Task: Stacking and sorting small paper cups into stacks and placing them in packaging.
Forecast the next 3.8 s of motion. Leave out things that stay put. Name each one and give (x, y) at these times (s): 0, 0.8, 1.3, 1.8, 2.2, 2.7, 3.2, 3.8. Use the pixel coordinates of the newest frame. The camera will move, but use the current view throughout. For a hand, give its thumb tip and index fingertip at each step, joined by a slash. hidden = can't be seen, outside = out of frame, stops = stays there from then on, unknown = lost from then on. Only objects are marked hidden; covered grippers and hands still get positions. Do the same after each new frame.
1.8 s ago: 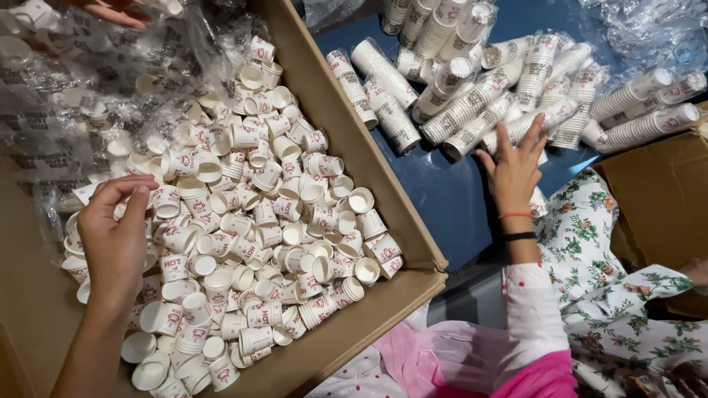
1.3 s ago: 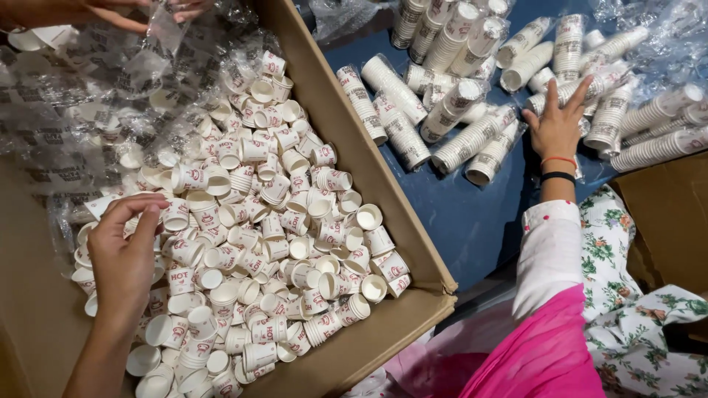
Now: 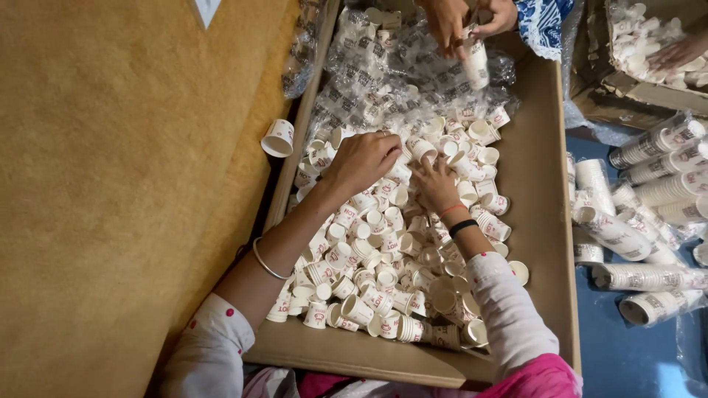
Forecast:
stack of nested white paper cups: hidden hidden (422, 218) (386, 216) (380, 221) (390, 233) (409, 243) (411, 226)
left hand: (399, 152)/(394, 156) (427, 185)/(419, 186) (422, 238)/(430, 203) (379, 228)/(385, 205) (367, 235)/(383, 215) (383, 254)/(400, 224) (392, 263)/(412, 234) (411, 245)/(419, 219)
right hand: (418, 188)/(411, 164) (400, 288)/(393, 264) (440, 213)/(411, 218) (427, 266)/(425, 257) (425, 276)/(414, 273) (431, 240)/(428, 228) (422, 238)/(424, 231) (416, 240)/(400, 254)

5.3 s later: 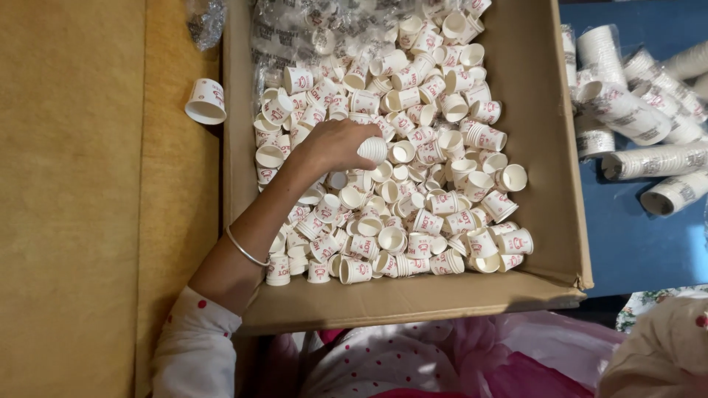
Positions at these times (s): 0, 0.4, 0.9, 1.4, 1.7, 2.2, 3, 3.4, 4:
stack of nested white paper cups: (371, 149) (371, 149) (369, 147) (373, 140) (373, 140) (366, 133) (366, 123) (372, 129) (372, 133)
left hand: (371, 170)/(376, 141) (373, 170)/(377, 139) (371, 167)/(375, 138) (375, 162)/(378, 129) (376, 161)/(376, 125) (385, 143)/(373, 120) (385, 138)/(376, 110) (390, 153)/(383, 126) (389, 154)/(380, 121)
right hand: (521, 196)/(524, 183) (528, 244)/(529, 232) (529, 253)/(528, 237) (514, 214)/(510, 200) (418, 283)/(388, 279) (377, 257)/(348, 250) (405, 158)/(403, 106) (397, 171)/(394, 98) (414, 126)/(426, 109)

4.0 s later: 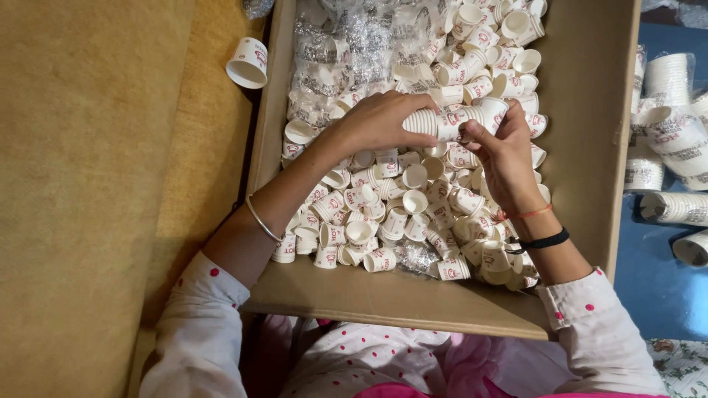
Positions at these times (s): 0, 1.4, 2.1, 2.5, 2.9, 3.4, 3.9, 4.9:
stack of nested white paper cups: (423, 123) (429, 107) (431, 105) (432, 106) (430, 105) (433, 113) stops
left hand: (436, 147)/(431, 113) (438, 126)/(431, 94) (441, 124)/(434, 92) (443, 126)/(436, 92) (441, 121)/(437, 91) (437, 135)/(437, 98) (436, 141)/(439, 97) (434, 142)/(436, 96)
right hand: (470, 123)/(486, 107) (385, 196)/(378, 183) (385, 245)/(373, 223) (385, 238)/(373, 228) (444, 136)/(435, 140) (496, 111)/(481, 115) (470, 123)/(462, 122) (398, 211)/(379, 186)

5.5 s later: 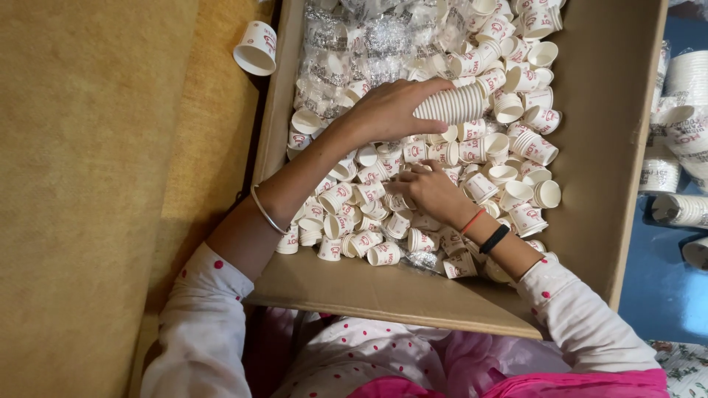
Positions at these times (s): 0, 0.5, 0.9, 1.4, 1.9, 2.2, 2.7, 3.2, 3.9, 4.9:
stack of nested white paper cups: (445, 106) (448, 94) (448, 111) (458, 119) (445, 118) (445, 126) (524, 87) (531, 89) (512, 104) (557, 130)
left hand: (444, 133)/(450, 88) (449, 121)/(454, 74) (437, 142)/(448, 95) (445, 151)/(458, 109) (448, 126)/(440, 93) (451, 130)/(443, 84) (347, 100)/(341, 82) (348, 97)/(344, 86) (368, 63)/(407, 23) (417, 7)/outside
right hand: (411, 197)/(389, 185) (477, 137)/(459, 130) (520, 102)/(517, 96) (497, 108)/(500, 95) (416, 155)/(513, 80) (406, 170)/(508, 86) (481, 122)/(602, 64) (490, 119)/(607, 59) (473, 142)/(573, 60) (509, 168)/(634, 103)

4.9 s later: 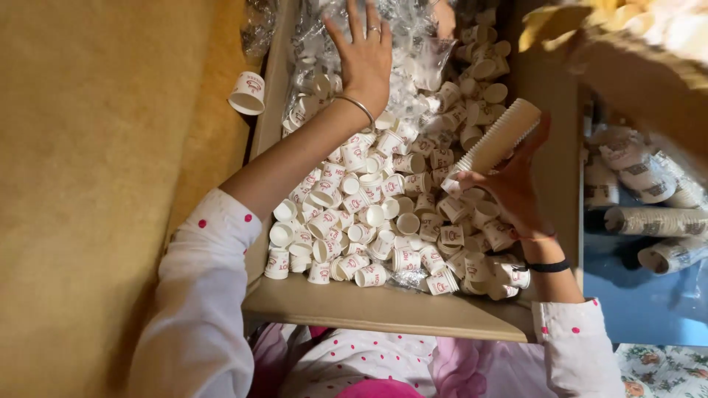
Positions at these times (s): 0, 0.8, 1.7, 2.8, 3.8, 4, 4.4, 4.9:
stack of nested white paper cups: (493, 144) (441, 164) (367, 164) (391, 173) (375, 162) (380, 160) (391, 158) (394, 166)
clear plastic sleeve: hidden (377, 89) (340, 158) (353, 157) (355, 159) (358, 158) (368, 156) (374, 150)
left hand: (367, 59)/(379, 12) (391, 128)/(395, 119) (344, 149)/(358, 106) (352, 168)/(379, 122) (363, 171)/(370, 152) (354, 183)/(377, 141) (371, 148)/(377, 138) (373, 128)/(378, 129)
right hand: (463, 180)/(544, 115) (422, 207)/(453, 201) (370, 209)/(391, 113) (382, 185)/(408, 161) (371, 203)/(396, 116) (373, 196)/(402, 113) (379, 190)/(419, 112) (382, 200)/(422, 118)

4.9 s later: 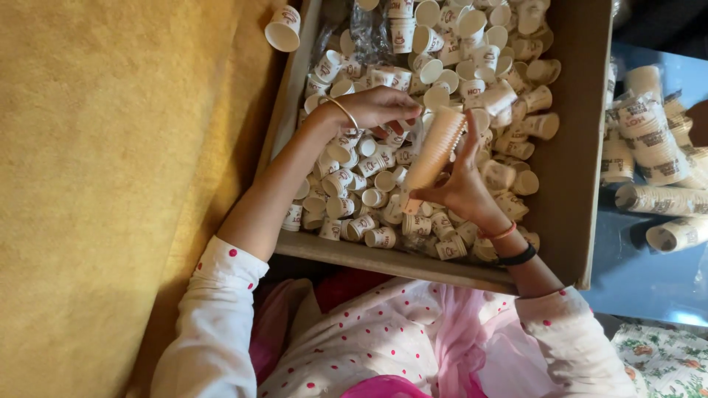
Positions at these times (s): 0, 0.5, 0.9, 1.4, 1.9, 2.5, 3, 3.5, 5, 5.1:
stack of nested white paper cups: (434, 157) (438, 162) (440, 163) (485, 130) (527, 113) (533, 117) (490, 127) (458, 144) (461, 149) (458, 142)
clear plastic sleeve: (414, 136) (416, 136) (420, 139) (417, 134) (430, 119) (448, 137) (445, 127) (455, 144) (463, 150) (461, 141)
left hand: (419, 111)/(421, 112) (419, 134)/(426, 111) (421, 110)/(428, 112) (426, 102)/(428, 104) (439, 93)/(425, 95) (450, 153)/(466, 116) (442, 154)/(474, 108) (453, 164)/(494, 121) (454, 178)/(488, 122) (454, 169)/(483, 111)
right hand: (413, 192)/(476, 109) (415, 196)/(485, 111) (417, 199)/(485, 114) (448, 175)/(552, 81) (470, 134)/(618, 106) (473, 139)/(634, 128) (466, 146)/(550, 130) (439, 165)/(453, 137) (471, 159)/(491, 117) (483, 145)/(504, 115)

